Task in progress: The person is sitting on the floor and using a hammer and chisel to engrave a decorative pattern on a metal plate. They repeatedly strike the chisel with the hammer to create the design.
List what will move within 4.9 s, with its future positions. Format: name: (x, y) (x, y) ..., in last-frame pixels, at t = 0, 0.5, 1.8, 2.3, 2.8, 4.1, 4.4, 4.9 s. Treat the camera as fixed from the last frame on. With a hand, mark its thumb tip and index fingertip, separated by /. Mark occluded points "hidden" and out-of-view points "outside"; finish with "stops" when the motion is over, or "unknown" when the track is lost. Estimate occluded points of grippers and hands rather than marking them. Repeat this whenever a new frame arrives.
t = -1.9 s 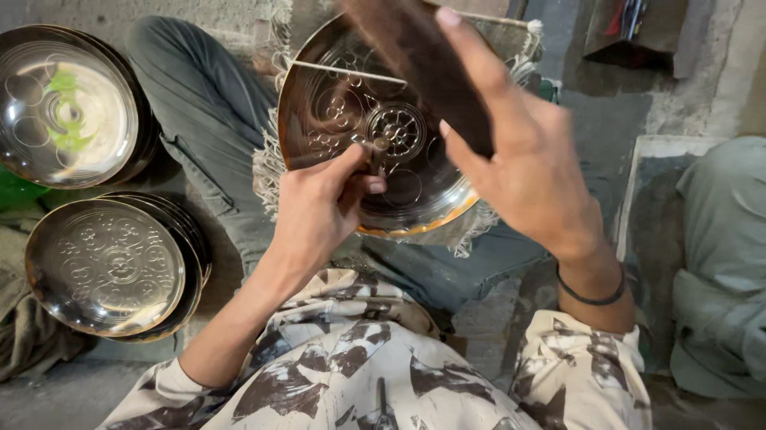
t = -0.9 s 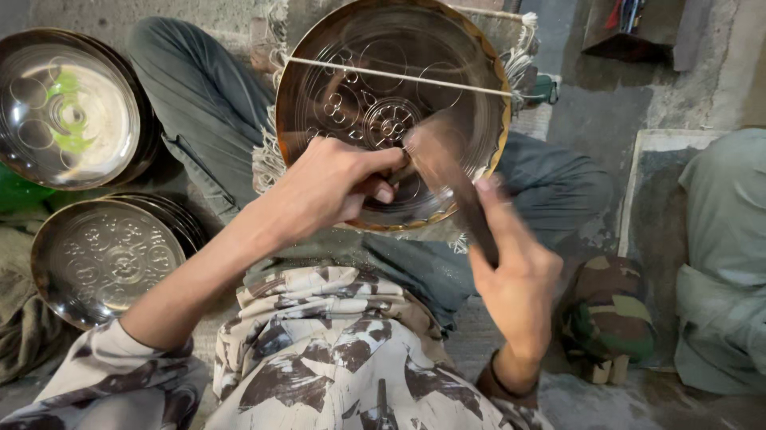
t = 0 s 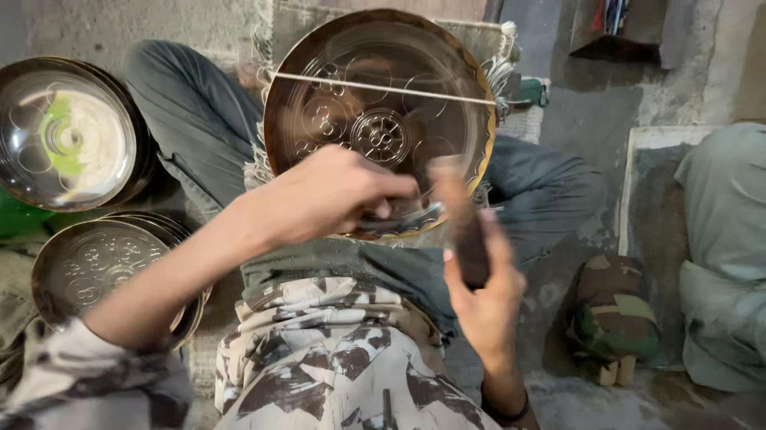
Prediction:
wooden mallet stick: (462, 223) (556, 129) (429, 168) (455, 205) (616, 233) (442, 167) (435, 175) (424, 108)
small metal chisel: (405, 205) (340, 173) (388, 181) (410, 210) (415, 212) (400, 181) (375, 163) (343, 161)
left hand: (369, 216)/(411, 195) (350, 193)/(344, 163) (373, 198)/(385, 179) (374, 219)/(393, 204) (379, 213)/(412, 204) (363, 206)/(396, 179) (364, 191)/(378, 165) (350, 181)/(344, 155)
right hand: (454, 256)/(493, 216) (488, 204)/(527, 172) (466, 198)/(476, 142) (459, 244)/(490, 200) (507, 248)/(571, 232) (468, 210)/(499, 149) (463, 217)/(479, 161) (447, 164)/(495, 80)

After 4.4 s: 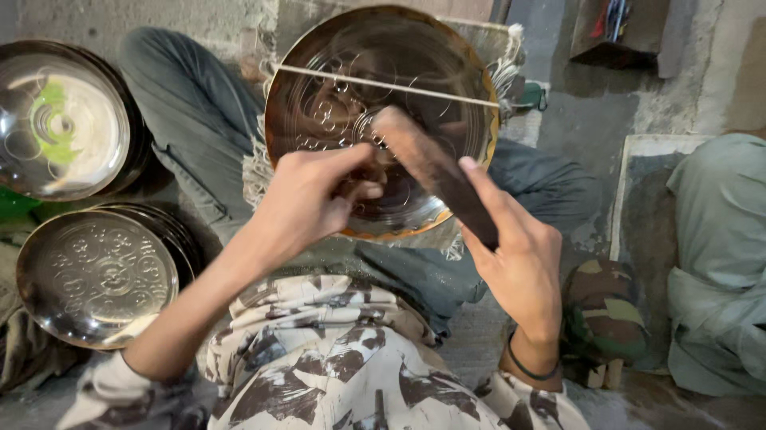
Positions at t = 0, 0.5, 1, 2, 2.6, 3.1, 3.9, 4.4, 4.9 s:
wooden mallet stick: (436, 176) (428, 108) (370, 125) (466, 173) (530, 210) (471, 201) (420, 169) (352, 394) (332, 264)
small metal chisel: (376, 161) (342, 158) (343, 166) (406, 188) (415, 209) (408, 200) (363, 161) (341, 144) (342, 142)
left hand: (363, 189)/(378, 164) (349, 179)/(345, 152) (350, 180)/(354, 164) (366, 207)/(407, 185) (369, 210)/(414, 205) (362, 203)/(420, 189) (359, 182)/(375, 157) (352, 159)/(356, 143) (363, 167)/(357, 141)
right hand: (462, 218)/(481, 163) (448, 164)/(501, 82) (446, 171)/(395, 100) (462, 217)/(505, 162) (468, 248)/(548, 227) (468, 232)/(514, 198) (452, 214)/(467, 155) outside/(372, 374) (420, 314)/(424, 255)

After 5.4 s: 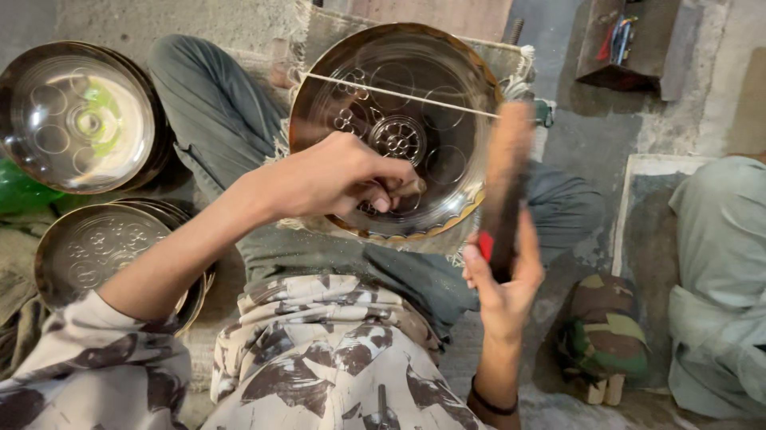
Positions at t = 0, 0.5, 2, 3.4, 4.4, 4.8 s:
wooden mallet stick: (505, 189) (491, 203) (363, 136) (363, 64) (515, 194) (524, 215)
small metal chisel: (408, 189) (414, 202) (348, 168) (345, 162) (419, 188) (419, 205)
left hand: (361, 202)/(402, 190) (363, 206)/(401, 199) (349, 189)/(345, 174) (349, 184)/(349, 172) (361, 197)/(406, 185) (390, 205)/(423, 200)
right hand: (468, 252)/(512, 203) (449, 250)/(492, 214) (436, 145)/(372, 81) (425, 122)/(384, 33) (462, 249)/(519, 211) (467, 244)/(525, 228)

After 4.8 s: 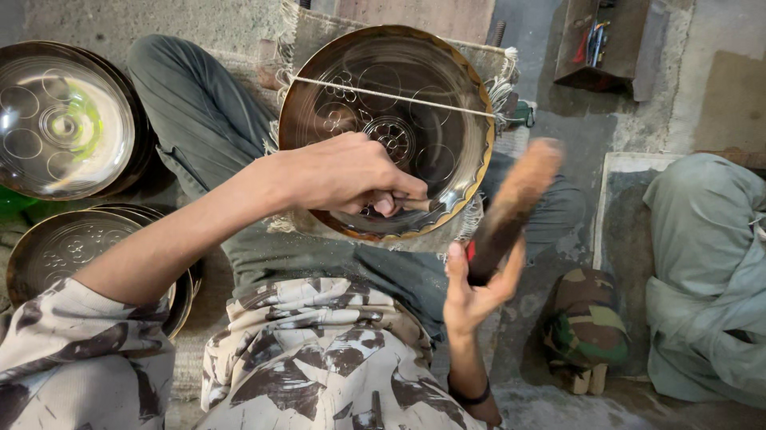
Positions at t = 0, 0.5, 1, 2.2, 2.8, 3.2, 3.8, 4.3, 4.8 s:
wooden mallet stick: (512, 211) (547, 206) (527, 132) (374, 89) (370, 139) (481, 103) (560, 109) (562, 110) (556, 102)
small metal chisel: (410, 204) (410, 195) (387, 164) (337, 159) (350, 168) (361, 161) (377, 149) (377, 152) (361, 136)
left hand: (383, 205)/(414, 199) (360, 203)/(418, 187) (352, 193)/(381, 167) (348, 179)/(340, 162) (347, 189)/(361, 163) (358, 180)/(366, 164) (368, 162)/(376, 138) (367, 164)/(374, 135) (367, 147)/(362, 135)
right hand: (458, 242)/(514, 224) (466, 239)/(514, 208) (473, 195)/(500, 155) (413, 144)/(414, 64) (437, 152)/(388, 92) (463, 154)/(511, 105) (485, 148)/(539, 137) (483, 145)/(535, 132) (486, 150)/(525, 131)

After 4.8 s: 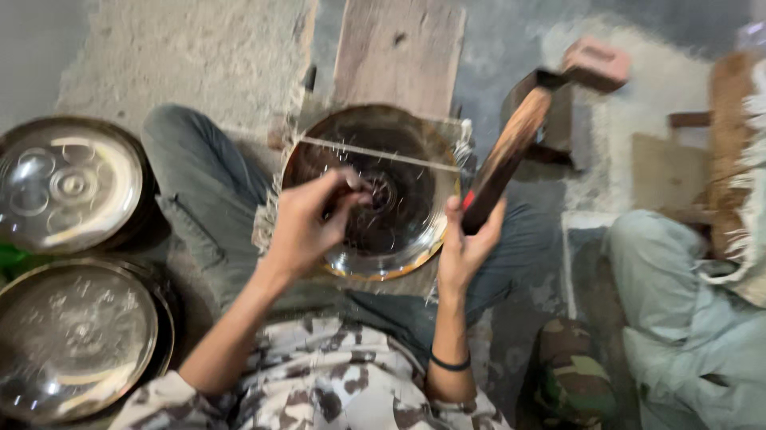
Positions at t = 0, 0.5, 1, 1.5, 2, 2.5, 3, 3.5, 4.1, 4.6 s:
wooden mallet stick: (505, 161) (524, 219) (467, 237) (431, 229) (449, 172) (369, 178) (416, 152) (373, 187) (442, 159) (424, 202)
small metal chisel: (353, 184) (391, 213) (398, 238) (393, 233) (377, 211) (340, 212) (338, 200) (338, 211) (360, 203) (382, 215)
left hand: (358, 194)/(354, 182) (375, 233)/(388, 213) (362, 244)/(404, 236) (362, 241)/(402, 228) (364, 225)/(375, 212) (337, 227)/(341, 214) (346, 219)/(342, 201) (345, 222)/(344, 207) (339, 231)/(357, 212) (365, 233)/(378, 217)
right hand: (455, 199)/(485, 184) (475, 271)/(522, 248) (447, 276)/(490, 257) (434, 269)/(466, 243) (447, 234)/(458, 192) (432, 220)/(398, 168) (433, 191)/(454, 147) (427, 203)/(396, 159) (445, 197)/(468, 155) (451, 234)/(466, 192)

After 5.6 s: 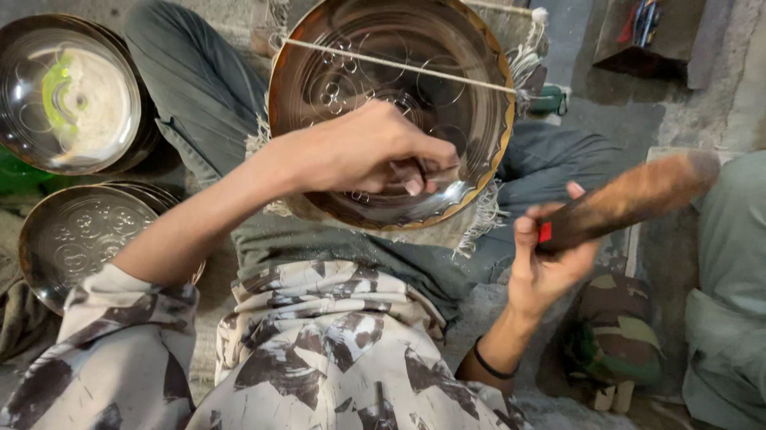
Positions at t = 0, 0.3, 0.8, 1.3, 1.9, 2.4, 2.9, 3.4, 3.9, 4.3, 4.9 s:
wooden mallet stick: (622, 203) (566, 180) (514, 178) (476, 125) (435, 116) (443, 54) (476, 144) (548, 211) (580, 225) (498, 217) (594, 210)
small metal chisel: (439, 176) (445, 181) (447, 179) (412, 146) (363, 154) (375, 139) (418, 151) (454, 176) (451, 192) (445, 194) (441, 184)
left hand: (383, 183)/(433, 172) (417, 190)/(442, 173) (404, 187)/(450, 173) (399, 181)/(413, 150) (383, 161)/(379, 142) (385, 162)/(379, 136) (407, 181)/(427, 148) (404, 186)/(446, 174) (398, 186)/(455, 183) (421, 199)/(449, 184) (411, 191)/(450, 175)
right hand: (521, 214)/(564, 192) (520, 204)/(558, 187) (506, 195)/(547, 154) (538, 150)/(518, 85) (515, 108)/(453, 54) (504, 114)/(476, 50) (518, 161)/(520, 111) (506, 213)/(547, 193) (516, 228)/(553, 208) (505, 228)/(552, 203) (525, 218)/(578, 189)

